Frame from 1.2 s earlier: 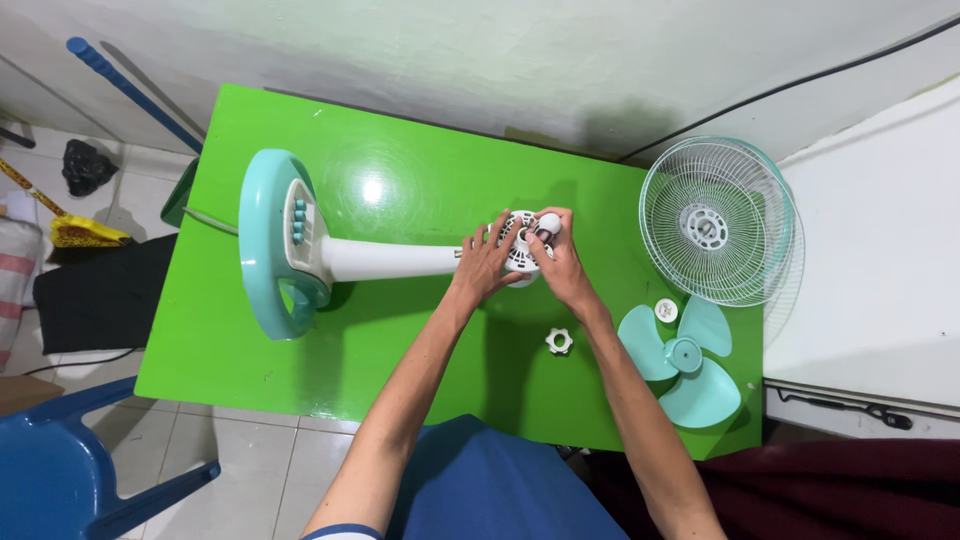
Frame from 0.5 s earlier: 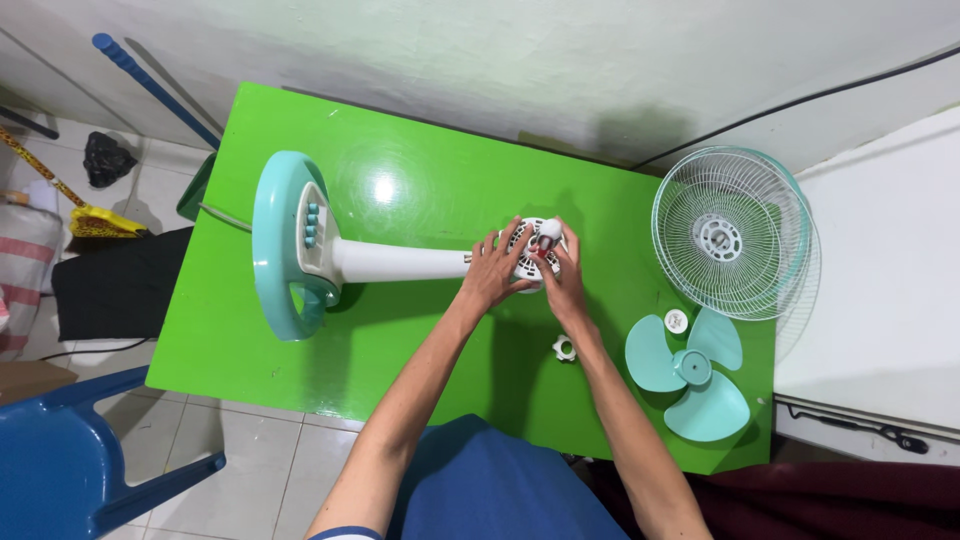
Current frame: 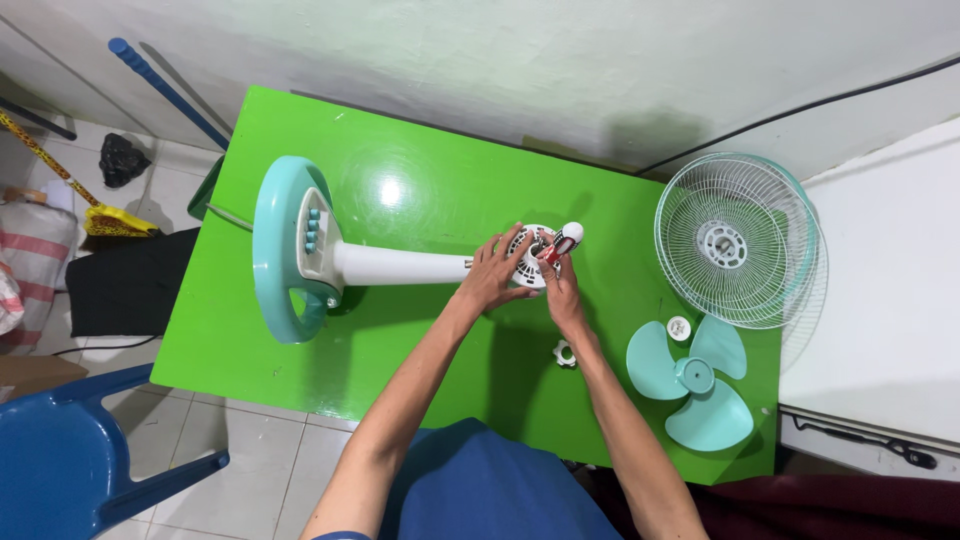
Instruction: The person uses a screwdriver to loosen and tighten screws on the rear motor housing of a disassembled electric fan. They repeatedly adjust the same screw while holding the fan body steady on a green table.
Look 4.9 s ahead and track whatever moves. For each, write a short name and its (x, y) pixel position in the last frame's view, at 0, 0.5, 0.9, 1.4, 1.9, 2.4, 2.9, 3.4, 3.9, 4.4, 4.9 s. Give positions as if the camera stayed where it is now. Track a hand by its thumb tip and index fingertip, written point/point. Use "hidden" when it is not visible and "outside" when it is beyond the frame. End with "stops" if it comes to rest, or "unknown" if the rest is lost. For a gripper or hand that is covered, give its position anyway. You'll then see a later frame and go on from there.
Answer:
screwdriver with white-capped handle: (561, 245) (565, 242) (569, 245) (562, 253) (560, 263) (550, 268) (577, 264) (572, 261) (553, 255) (567, 258) (563, 250)
left hand: (535, 298)/(529, 234) (567, 259)/(550, 209) (581, 239)/(586, 246) (592, 246)/(578, 249) (594, 267)/(580, 245) (562, 243)/(558, 275) (604, 255)/(584, 241) (589, 240)/(581, 254) (569, 233)/(568, 263) (592, 249)/(574, 278) (590, 238)/(570, 261)
right hand: (543, 262)/(545, 238) (548, 263)/(545, 246) (527, 282)/(556, 246) (524, 295)/(557, 243) (533, 283)/(538, 255) (534, 287)/(551, 251) (529, 294)/(555, 251) (533, 297)/(540, 268) (531, 305)/(563, 253) (530, 305)/(558, 257) (526, 299)/(555, 248)

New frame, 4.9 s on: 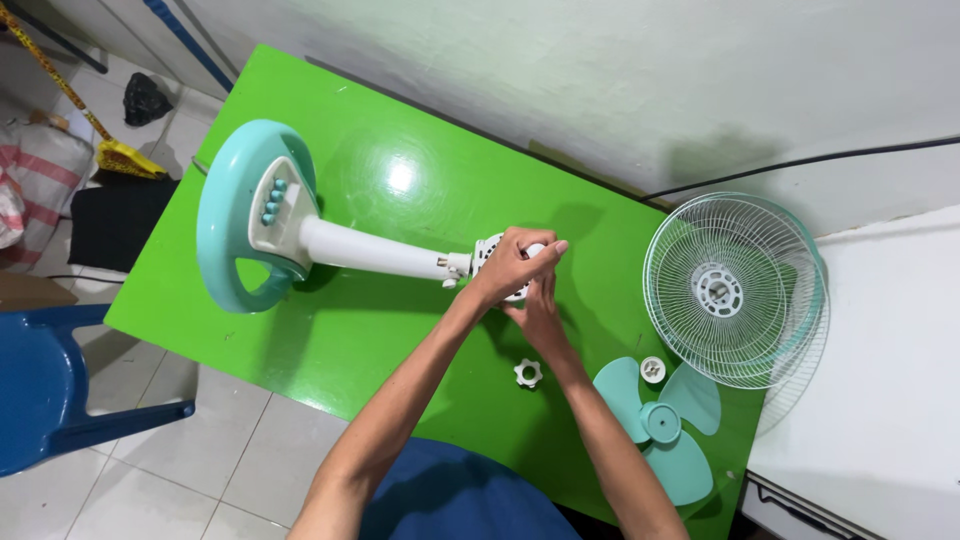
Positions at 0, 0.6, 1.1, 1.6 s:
screwdriver with white-capped handle: (533, 253) (508, 239) (521, 229) (526, 243)
left hand: (561, 246)/(538, 267) (521, 217)/(521, 236) (547, 207)/(546, 210) (540, 214)/(531, 250)
right hand: (500, 303)/(539, 255) (496, 294)/(528, 244) (496, 302)/(531, 249) (507, 282)/(518, 260)

